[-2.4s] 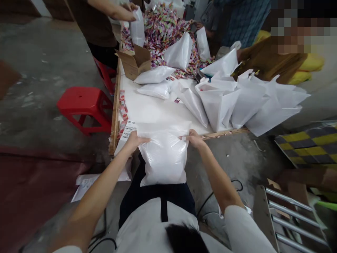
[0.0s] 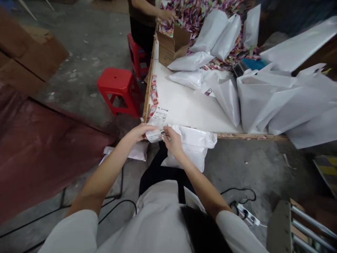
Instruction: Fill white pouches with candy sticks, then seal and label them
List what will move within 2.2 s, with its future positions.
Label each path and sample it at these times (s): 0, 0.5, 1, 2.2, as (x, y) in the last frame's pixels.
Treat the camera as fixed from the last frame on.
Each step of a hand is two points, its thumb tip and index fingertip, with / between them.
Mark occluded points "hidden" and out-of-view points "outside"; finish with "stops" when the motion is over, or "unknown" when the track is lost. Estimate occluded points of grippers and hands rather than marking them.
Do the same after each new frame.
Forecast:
right hand: (162, 135)/(160, 130) (166, 139)/(160, 138) (158, 137)/(154, 135) (156, 149)/(153, 153)

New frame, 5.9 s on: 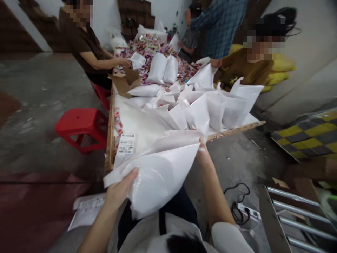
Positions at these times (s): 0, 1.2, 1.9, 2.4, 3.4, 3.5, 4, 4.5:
white bubble pouch: (161, 172) (160, 169) (159, 176) (160, 176) (157, 183) stops
strip of shipping labels: (125, 148) (125, 148) (125, 148) (125, 148) (124, 148) (126, 156) (123, 155) (122, 158)
shipping label: hidden hidden hidden hidden hidden (132, 169) (133, 168) (128, 177)
left hand: (137, 168)/(135, 165) (145, 151)/(143, 147) (142, 157)/(140, 159) (140, 161)/(148, 157) (121, 161)/(118, 155) (121, 182)/(123, 178) (130, 159)/(125, 163) (121, 152)/(117, 154)
right hand: (193, 141)/(189, 132) (212, 144)/(209, 151) (177, 156)/(179, 158) (183, 156)/(178, 154) (151, 165)/(149, 161) (135, 158)/(141, 147) (137, 168)/(137, 170) (184, 150)/(193, 149)

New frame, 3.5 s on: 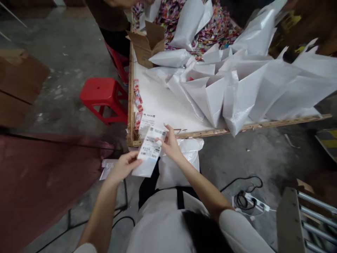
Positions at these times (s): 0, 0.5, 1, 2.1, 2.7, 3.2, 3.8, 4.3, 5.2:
white bubble pouch: (179, 164) (179, 164) (179, 164) (179, 164) (179, 164) (175, 167) (177, 167) (183, 167) (183, 170)
strip of shipping labels: (148, 135) (144, 134) (141, 137) (139, 130) (137, 132) (144, 133) stops
shipping label: (151, 146) (152, 145) (146, 153) hidden (134, 193) (181, 150) (177, 150) (185, 155) (186, 160)
left hand: (143, 159)/(144, 154) (150, 137)/(145, 140) (141, 128)/(137, 130) (141, 121)/(142, 122) (140, 118)/(139, 119) unknown
right hand: (157, 138)/(162, 127) (158, 148)/(157, 150) (241, 146)/(260, 149) unknown

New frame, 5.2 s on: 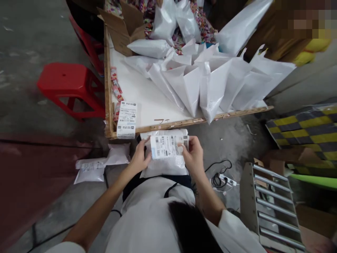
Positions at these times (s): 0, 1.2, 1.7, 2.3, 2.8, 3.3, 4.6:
white bubble pouch: (166, 154) (135, 149) hidden hidden hidden hidden hidden
white bubble pouch: (167, 88) (167, 88) (164, 83) (153, 105) (162, 133) (162, 138) (162, 133)
shipping label: (168, 145) (134, 144) hidden hidden hidden hidden hidden
left hand: (151, 152)/(148, 138) (129, 169)/(123, 157) unknown
right hand: (180, 145)/(183, 146) (177, 131)/(173, 125) (173, 103)/(175, 97) (152, 128)/(151, 117) (193, 124)/(184, 117) (172, 130)/(175, 124) (161, 115)/(161, 111)

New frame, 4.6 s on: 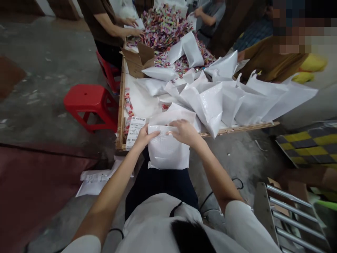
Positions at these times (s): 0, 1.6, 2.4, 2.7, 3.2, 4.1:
white bubble pouch: (168, 146) (166, 144) (169, 147) (171, 150) (167, 152) (169, 155)
left hand: (160, 131)/(156, 125) (161, 131)/(158, 126) (155, 136)/(152, 139) (153, 138)/(151, 141) (147, 144)/(145, 144) (131, 115)/(129, 116)
right hand: (168, 129)/(168, 125) (242, 139)/(238, 141) (192, 135)/(195, 142) (163, 151)/(158, 141) (181, 142)/(185, 133) (134, 126)/(135, 120)

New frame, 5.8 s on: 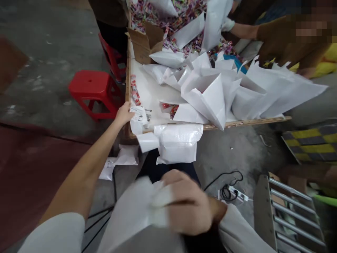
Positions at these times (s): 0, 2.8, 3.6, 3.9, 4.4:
white bubble pouch: (187, 114) (180, 147) (177, 134) (176, 136) (177, 137)
strip of shipping labels: (139, 121) (146, 120) (146, 120) (146, 120) hidden
left hand: (135, 116)/(135, 107) (167, 139)/(166, 135) (155, 106)/(152, 115) (153, 100)/(155, 107) (158, 107)/(158, 110)
right hand: (155, 185)/(147, 185) (199, 132)/(198, 138) (189, 121)/(186, 119) (158, 106)/(154, 104) (154, 110)/(153, 109)

